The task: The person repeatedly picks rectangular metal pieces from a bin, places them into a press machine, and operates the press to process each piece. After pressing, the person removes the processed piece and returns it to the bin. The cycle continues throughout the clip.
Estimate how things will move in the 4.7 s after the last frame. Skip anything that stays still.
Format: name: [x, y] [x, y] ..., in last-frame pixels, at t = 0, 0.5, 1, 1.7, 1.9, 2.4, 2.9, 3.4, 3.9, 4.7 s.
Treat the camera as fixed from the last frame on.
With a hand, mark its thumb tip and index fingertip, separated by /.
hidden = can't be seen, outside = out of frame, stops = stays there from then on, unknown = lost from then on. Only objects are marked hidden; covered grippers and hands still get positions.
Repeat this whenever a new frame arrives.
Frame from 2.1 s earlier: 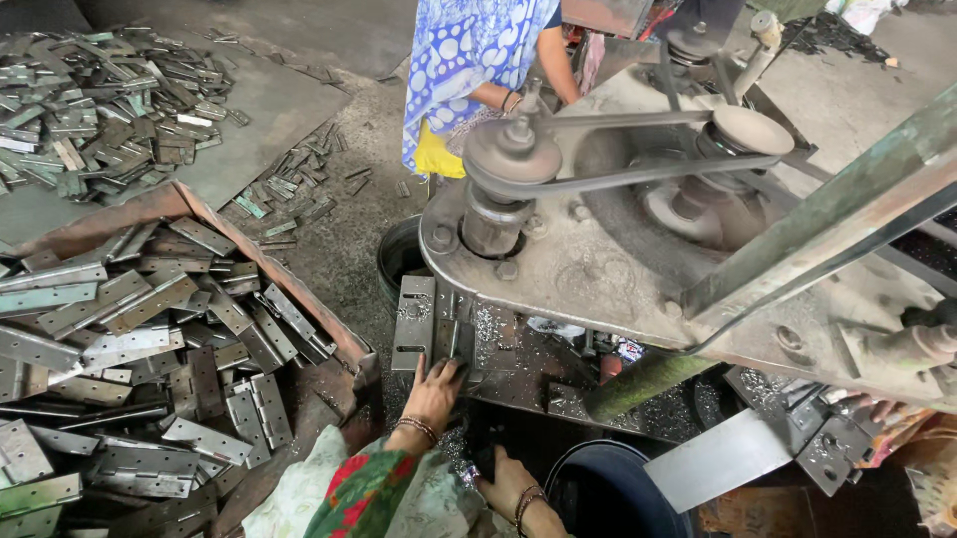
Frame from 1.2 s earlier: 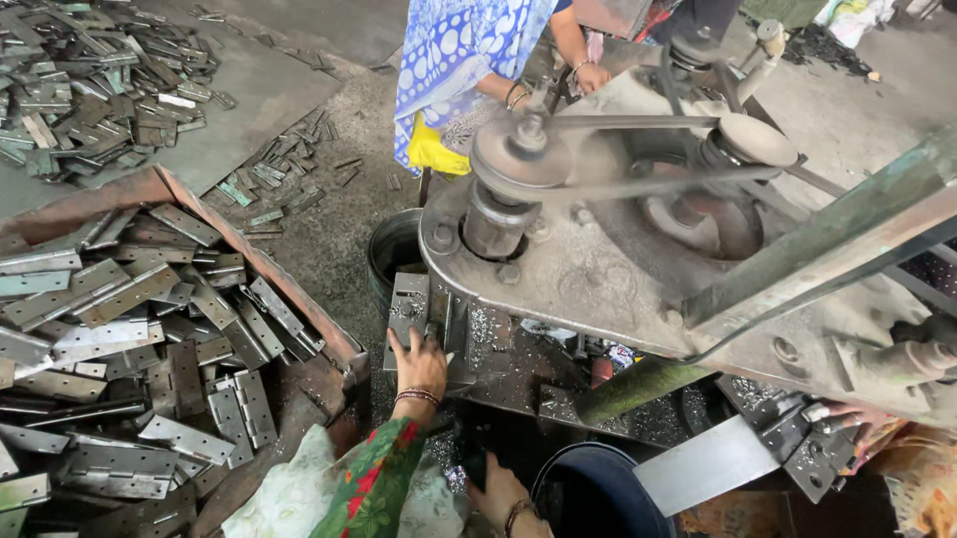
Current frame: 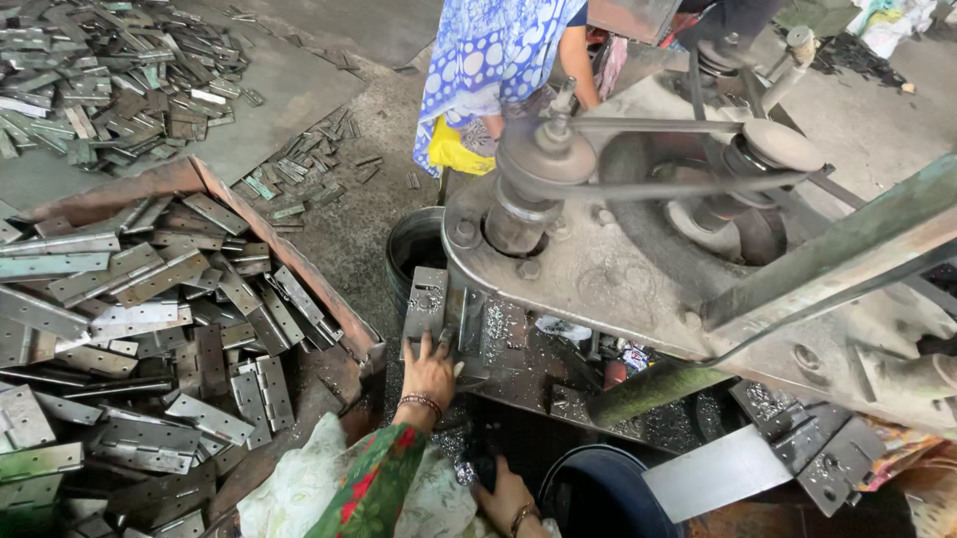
dark steel hinge: [462, 321] [461, 302] [463, 305] [459, 347] [458, 354] [493, 386] [460, 356] [464, 336] [461, 337] [460, 323]
left hand: [457, 363]/[446, 353] [453, 334]/[447, 320] [452, 327]/[448, 319] [449, 389]/[444, 377] [445, 396]/[446, 375] [457, 383]/[462, 368] [438, 363]/[431, 335] [464, 379]/[451, 360] [462, 379]/[449, 371] [462, 369]/[449, 349]
right hand: [474, 479]/[499, 451] [478, 484]/[502, 447] [470, 487]/[498, 449] [476, 473]/[495, 453] [477, 479]/[496, 457] [501, 408]/[511, 391] [475, 398]/[478, 380] [482, 487]/[505, 454] [470, 488]/[497, 458] [475, 474]/[497, 451]

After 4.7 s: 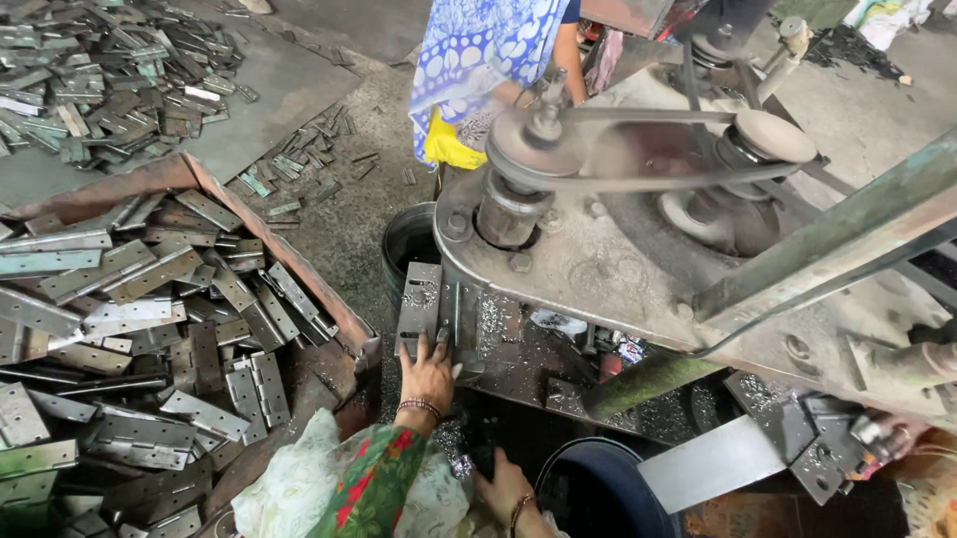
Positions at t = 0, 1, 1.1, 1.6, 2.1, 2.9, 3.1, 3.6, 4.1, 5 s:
dark steel hinge: [456, 321] [464, 297] [465, 290] hidden hidden hidden hidden hidden hidden hidden
silver steel hinge: [205, 415] [205, 415] [205, 415] [205, 415] [176, 423] [270, 374] [375, 346] [467, 329] [469, 327] [464, 303]
machine lever with dark green grip: [483, 459] [481, 468] [487, 461] [497, 453] [506, 453] [494, 451] [489, 448] [493, 444] [491, 466] [485, 455]
left hand: [458, 367]/[445, 348] [454, 335]/[451, 316] [461, 337]/[454, 317] [315, 380]/[304, 364] [266, 408]/[212, 432] [296, 386]/[261, 360] [393, 365]/[375, 325] [468, 392]/[458, 363] [462, 371]/[460, 342] [458, 346]/[453, 333]
right hand: [472, 472]/[494, 450] [472, 481]/[498, 452] [473, 475]/[497, 450] [488, 471]/[508, 443] [493, 464]/[514, 436] [485, 471]/[507, 442] [480, 472]/[501, 447] [483, 466]/[506, 439] [481, 480]/[512, 447] [473, 472]/[494, 449]

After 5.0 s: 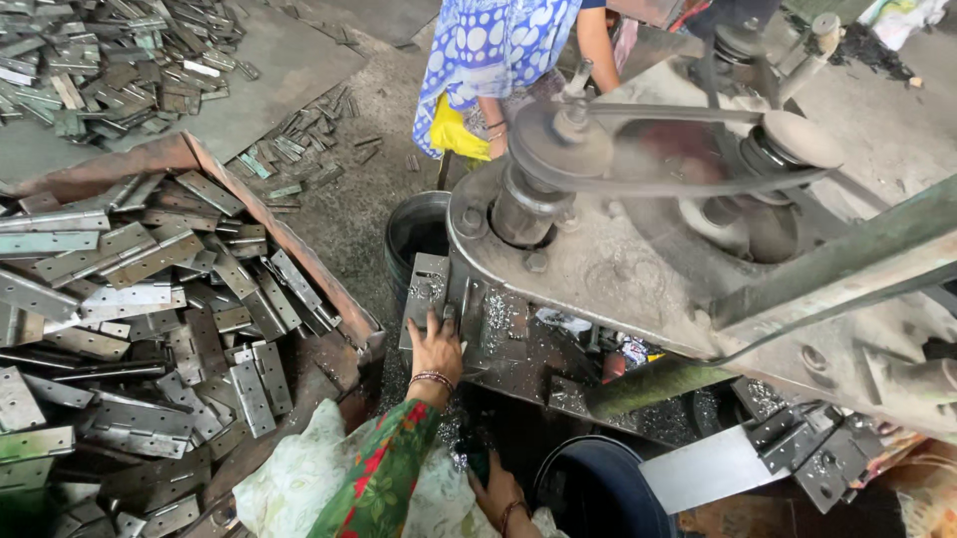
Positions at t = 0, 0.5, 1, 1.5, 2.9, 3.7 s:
silver steel hinge: [464, 308] [460, 306] [462, 302] [465, 301] [494, 367] [467, 334]
left hand: [456, 352]/[451, 338] [452, 342]/[450, 330] [451, 338]/[449, 322] [454, 329]/[452, 313] [446, 355]/[448, 331] [457, 377]/[455, 355]
right hand: [465, 480]/[486, 457] [460, 485]/[488, 460] [470, 476]/[490, 463] [464, 486]/[491, 455] [515, 393]/[527, 381] [472, 492]/[499, 449]

